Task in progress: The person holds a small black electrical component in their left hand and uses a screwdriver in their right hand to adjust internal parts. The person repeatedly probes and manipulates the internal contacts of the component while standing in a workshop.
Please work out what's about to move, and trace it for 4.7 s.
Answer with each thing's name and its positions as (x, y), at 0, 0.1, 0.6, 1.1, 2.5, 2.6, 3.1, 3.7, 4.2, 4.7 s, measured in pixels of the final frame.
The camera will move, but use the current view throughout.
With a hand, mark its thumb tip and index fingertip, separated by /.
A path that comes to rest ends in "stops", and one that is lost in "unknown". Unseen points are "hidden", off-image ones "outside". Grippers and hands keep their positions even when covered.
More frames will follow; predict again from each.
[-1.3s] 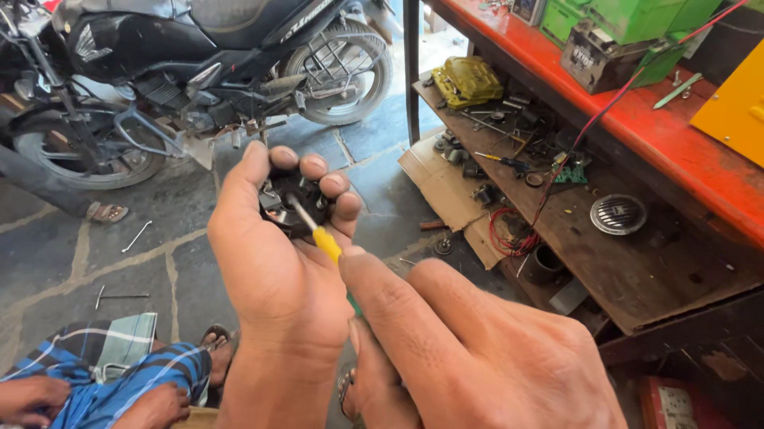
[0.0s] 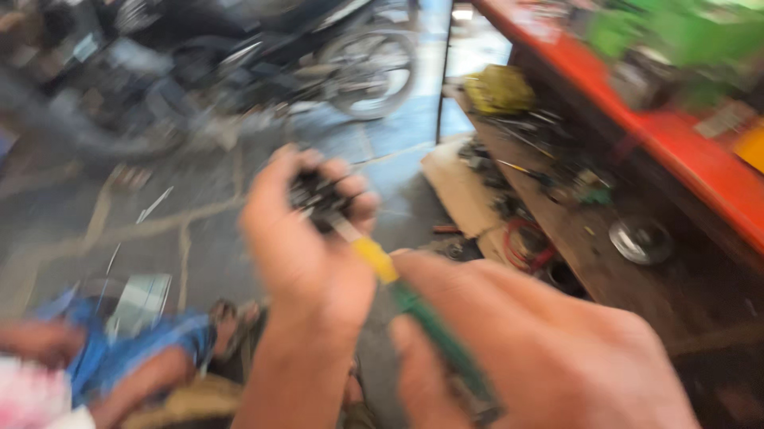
small round black electrical component: (318, 199) (350, 196) (307, 214) (317, 220) (308, 197) (315, 197) (325, 199) (345, 203) (337, 186) (329, 181)
green and yellow screwdriver: (402, 292) (430, 290) (381, 290) (370, 280) (347, 265) (354, 263) (404, 265) (505, 204) (466, 226) (381, 256)
left hand: (283, 156)/(307, 171) (321, 153)/(341, 167) (271, 168)/(295, 181) (285, 171)/(307, 190) (277, 144)/(305, 159) (284, 147)/(312, 162) (308, 143)/(334, 166) (342, 141)/(364, 178) (322, 120)/(347, 151) (305, 121)/(330, 147)
right hand: (414, 350)/(409, 272) (425, 332)/(427, 254) (385, 335)/(379, 259) (370, 320)/(372, 260) (353, 355)/(363, 252) (357, 343)/(365, 246) (395, 297)/(393, 231) (426, 205)/(431, 188) (438, 243)/(438, 203) (373, 328)/(390, 237)

